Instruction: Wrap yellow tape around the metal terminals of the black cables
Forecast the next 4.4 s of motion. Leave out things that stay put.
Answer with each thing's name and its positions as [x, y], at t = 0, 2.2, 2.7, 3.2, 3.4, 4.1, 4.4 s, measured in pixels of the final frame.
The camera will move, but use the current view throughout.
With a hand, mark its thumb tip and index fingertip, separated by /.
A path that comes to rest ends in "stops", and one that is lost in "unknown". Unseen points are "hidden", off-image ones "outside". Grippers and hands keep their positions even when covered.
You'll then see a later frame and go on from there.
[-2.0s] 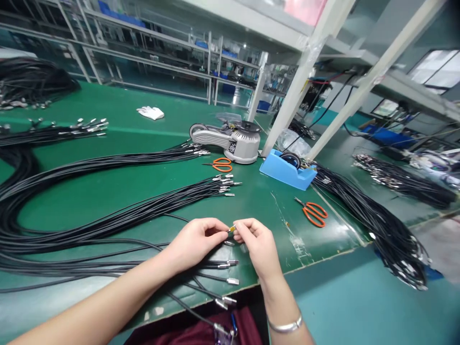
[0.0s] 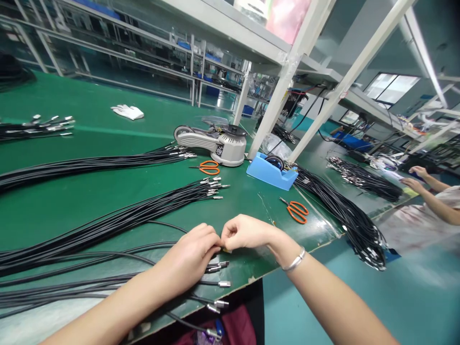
black cable with metal terminal: [224, 249] hidden hidden [191, 213] [202, 215] [209, 220] [208, 216]
thin white strip: hidden hidden [281, 147] [217, 201] [209, 203] [221, 229] [217, 229]
right hand: [230, 248]/[225, 249] [276, 148]/[276, 150] [280, 140]/[279, 143] [225, 211]/[224, 218] [219, 217]/[220, 225] [216, 235]/[216, 222] [221, 231]/[221, 235]

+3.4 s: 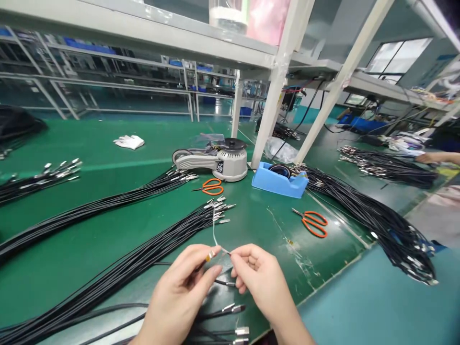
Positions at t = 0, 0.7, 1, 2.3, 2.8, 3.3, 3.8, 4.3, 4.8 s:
black cable with metal terminal: [208, 257] [216, 263] [215, 257] stops
thin white strip: [215, 237] [232, 271] [228, 270] [211, 321] [209, 319] stops
left hand: [219, 266]/[222, 254] [227, 272]/[230, 277] [222, 263]/[226, 257] [207, 279]/[218, 273] [206, 278]/[218, 270] [206, 277]/[216, 274] [205, 278]/[216, 274] [207, 278]/[218, 270] [209, 276]/[217, 267]
right hand: [228, 255]/[230, 260] [227, 280]/[226, 261] [231, 273]/[232, 276] [225, 276]/[220, 278] [224, 277]/[221, 282] [225, 277]/[223, 286] [223, 277]/[220, 281] [223, 276]/[219, 283] [222, 276]/[218, 279]

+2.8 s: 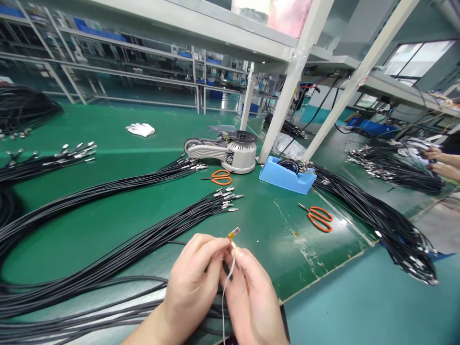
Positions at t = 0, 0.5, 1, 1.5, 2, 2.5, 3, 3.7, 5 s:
thin white strip: [224, 286] [223, 287] [222, 287] [221, 287] [222, 286] [221, 282] [229, 285] [237, 287] [241, 289]
left hand: [219, 254]/[231, 246] [219, 253]/[229, 250] [218, 254]/[230, 250] [220, 253]/[231, 246] [221, 252]/[230, 244] [224, 247]/[230, 240] [227, 242]/[225, 245] [223, 234]/[222, 243] [233, 239]/[228, 248]
right hand: [237, 252]/[235, 257] [238, 253]/[237, 260] [236, 252]/[234, 256] [236, 252]/[233, 257] [235, 252]/[232, 254] [238, 250]/[234, 257] [237, 247]/[233, 255] [241, 240]/[237, 249] [234, 244]/[235, 251]

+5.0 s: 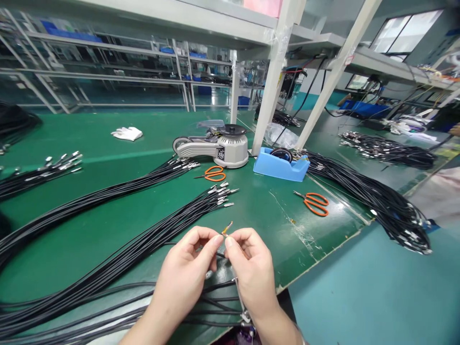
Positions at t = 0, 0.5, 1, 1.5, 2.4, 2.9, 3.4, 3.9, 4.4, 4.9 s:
black cable with metal terminal: [224, 233] [222, 231] [223, 233] [223, 239] [236, 239] [230, 236] [231, 232] [235, 237] [245, 258] [253, 266]
thin white strip: [236, 283] [234, 283] [236, 282] [238, 279] [271, 203] [274, 214] stops
left hand: [226, 235]/[222, 244] [220, 235]/[219, 250] [220, 237]/[220, 254] [221, 242]/[217, 266] [223, 252]/[234, 242] [224, 244]/[234, 240] [220, 248]/[232, 240] [221, 241]/[226, 222] [241, 266]/[241, 282] [257, 269]/[251, 286]
right hand: [227, 239]/[230, 246] [225, 237]/[227, 245] [224, 237]/[227, 245] [224, 245]/[228, 248] [275, 205]/[277, 194] [239, 227]/[239, 225] [230, 228]/[235, 239] [240, 231]/[242, 234] [254, 260]/[253, 255] [261, 270]/[260, 266]

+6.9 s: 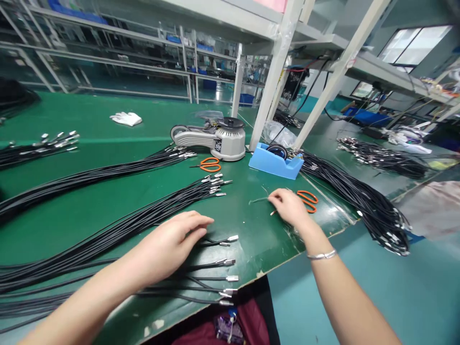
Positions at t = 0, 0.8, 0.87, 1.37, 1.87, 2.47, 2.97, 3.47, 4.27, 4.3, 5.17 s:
thin white strip: [263, 199] [288, 192] stops
black cable with metal terminal: hidden hidden hidden [216, 192] [215, 186] [213, 189] hidden hidden [216, 202] [216, 203] [214, 208]
piece of yellow tape: hidden hidden hidden hidden hidden hidden hidden hidden [218, 211] [217, 212] [233, 211]
left hand: [206, 229]/[213, 226] [205, 227]/[208, 234] [201, 219]/[206, 223] [205, 197]/[209, 195] [212, 192]/[217, 189] [213, 193]/[219, 188] unknown
right hand: [273, 196]/[271, 199] [240, 223]/[235, 227] [240, 212]/[235, 215] [223, 195]/[223, 194] [221, 186]/[222, 185] [215, 190]/[220, 189] [245, 126]/[244, 130] [246, 112]/[245, 116] [222, 220]/[219, 210] [221, 222]/[219, 212] [234, 216]/[236, 212]

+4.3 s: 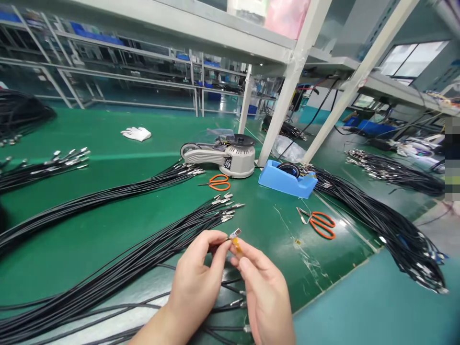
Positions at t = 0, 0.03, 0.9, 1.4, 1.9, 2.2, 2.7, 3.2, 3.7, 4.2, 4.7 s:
black cable with metal terminal: [234, 234] [234, 234] [233, 241] [235, 246] [239, 249] [237, 243] stops
piece of yellow tape: [236, 244] [236, 246] [253, 244] [249, 253] [255, 239] [248, 254] [238, 257] stops
left hand: [227, 244]/[228, 240] [226, 245]/[228, 241] [228, 248]/[234, 248] [220, 254]/[233, 249] [234, 256]/[242, 253] [229, 253]/[237, 247] [224, 257]/[238, 256] [222, 258]/[240, 258] [222, 258]/[241, 255] [220, 258]/[240, 255] [219, 259]/[239, 248]
right hand: [243, 258]/[237, 243] [242, 260]/[236, 244] [255, 252]/[255, 244] [254, 262]/[251, 254] [248, 246]/[253, 235] [253, 266]/[249, 250] [245, 281]/[239, 254] [246, 278]/[239, 254] [246, 274]/[239, 253] stops

